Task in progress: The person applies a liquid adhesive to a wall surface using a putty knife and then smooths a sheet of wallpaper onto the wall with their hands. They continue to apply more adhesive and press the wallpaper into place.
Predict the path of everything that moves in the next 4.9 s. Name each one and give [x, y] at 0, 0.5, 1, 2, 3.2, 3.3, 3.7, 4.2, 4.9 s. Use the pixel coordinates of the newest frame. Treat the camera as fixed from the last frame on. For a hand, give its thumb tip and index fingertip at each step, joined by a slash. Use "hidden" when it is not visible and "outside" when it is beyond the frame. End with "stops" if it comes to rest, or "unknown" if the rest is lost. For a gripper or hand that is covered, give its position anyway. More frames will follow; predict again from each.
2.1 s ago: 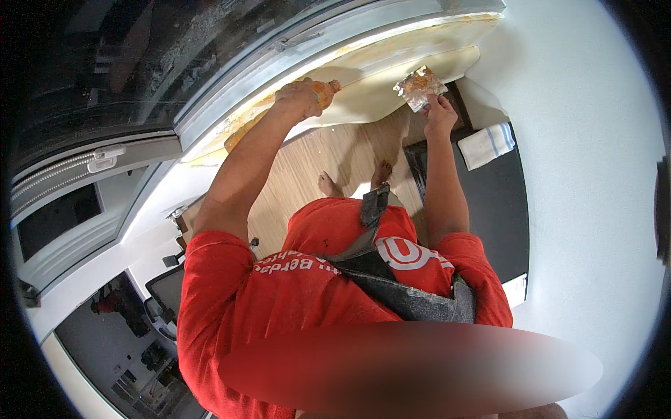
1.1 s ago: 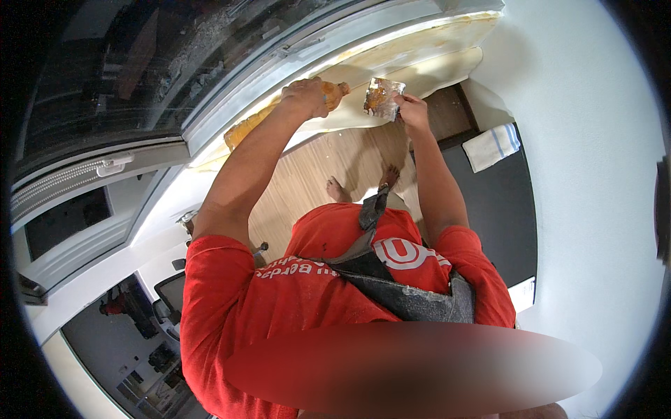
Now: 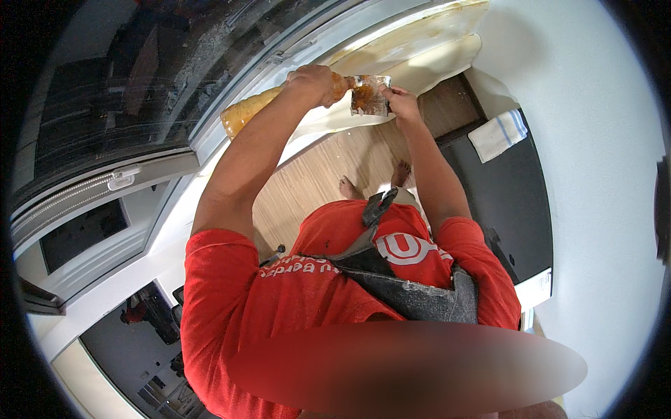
plastic bottle of amber adhesive: [284, 102] [283, 102] [282, 102] [285, 95] [285, 95] [286, 93] [287, 89] [286, 85] [299, 88]
glue-stained metal putty knife: [371, 95] [371, 94] [371, 93] [376, 93] [377, 92] [378, 91] [377, 92] [375, 92] [384, 85]
left hand: [324, 106]/[318, 84] [322, 104]/[316, 84] [322, 104]/[316, 83] [325, 96]/[321, 81] [324, 96]/[318, 78] [325, 94]/[320, 76] [325, 91]/[324, 74] [327, 91]/[325, 74] [339, 88]/[334, 73]
right hand: [378, 86]/[380, 89] [379, 85]/[381, 88] [378, 84]/[380, 87] [383, 84]/[387, 87] [385, 82]/[387, 88] [385, 83]/[387, 87] [386, 83]/[386, 88] [384, 84]/[384, 89] [392, 77]/[392, 81]

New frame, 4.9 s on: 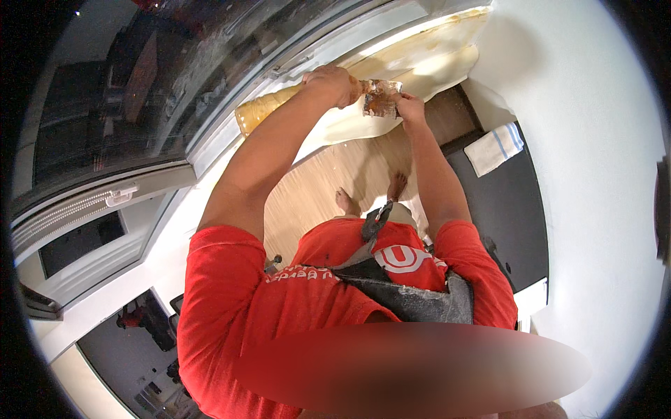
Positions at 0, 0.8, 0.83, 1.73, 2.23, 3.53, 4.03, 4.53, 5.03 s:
plastic bottle of amber adhesive: [298, 102] [379, 104] [380, 102] [413, 78] [419, 75] [311, 140] [305, 142] [299, 147] [303, 148]
glue-stained metal putty knife: [383, 98] [443, 73] [445, 71] [451, 80] [462, 79] [430, 97] stops
left hand: [338, 103]/[333, 86] [405, 94]/[395, 79] [406, 92]/[395, 76] [439, 70]/[429, 57] [444, 68]/[434, 52] [329, 131]/[320, 128] [315, 131]/[319, 128] [306, 140]/[313, 131] [314, 139]/[319, 129]
right hand: [390, 90]/[390, 94] [448, 74]/[446, 77] [450, 72]/[449, 75] [457, 81]/[455, 83] [467, 80]/[467, 85] [432, 96]/[438, 100] stops

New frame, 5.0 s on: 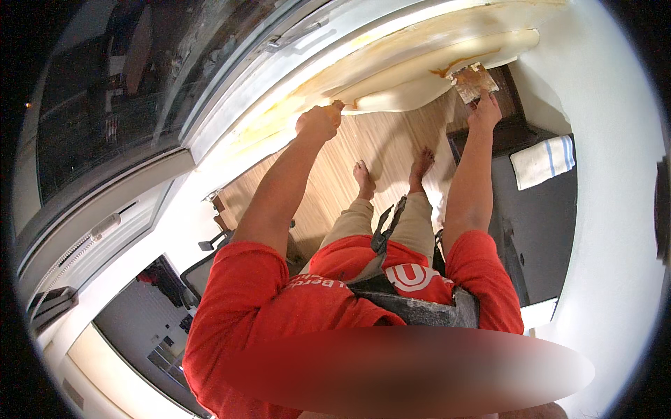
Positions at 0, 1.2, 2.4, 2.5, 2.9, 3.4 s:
plastic bottle of amber adhesive: [318, 129] [406, 107] [279, 156] [274, 160] [261, 176] [246, 197]
glue-stained metal putty knife: [474, 83] [476, 90] [402, 117] [394, 118] [348, 133] [314, 136]
left hand: [331, 120]/[338, 106] [429, 119]/[389, 69] [293, 151]/[267, 131] [290, 156]/[263, 136] [278, 173]/[251, 146] [260, 180]/[239, 170]
right hand: [481, 84]/[486, 89] [486, 95]/[486, 94] [409, 115]/[410, 115] [400, 116]/[401, 118] [354, 132]/[357, 131] [320, 135]/[321, 135]

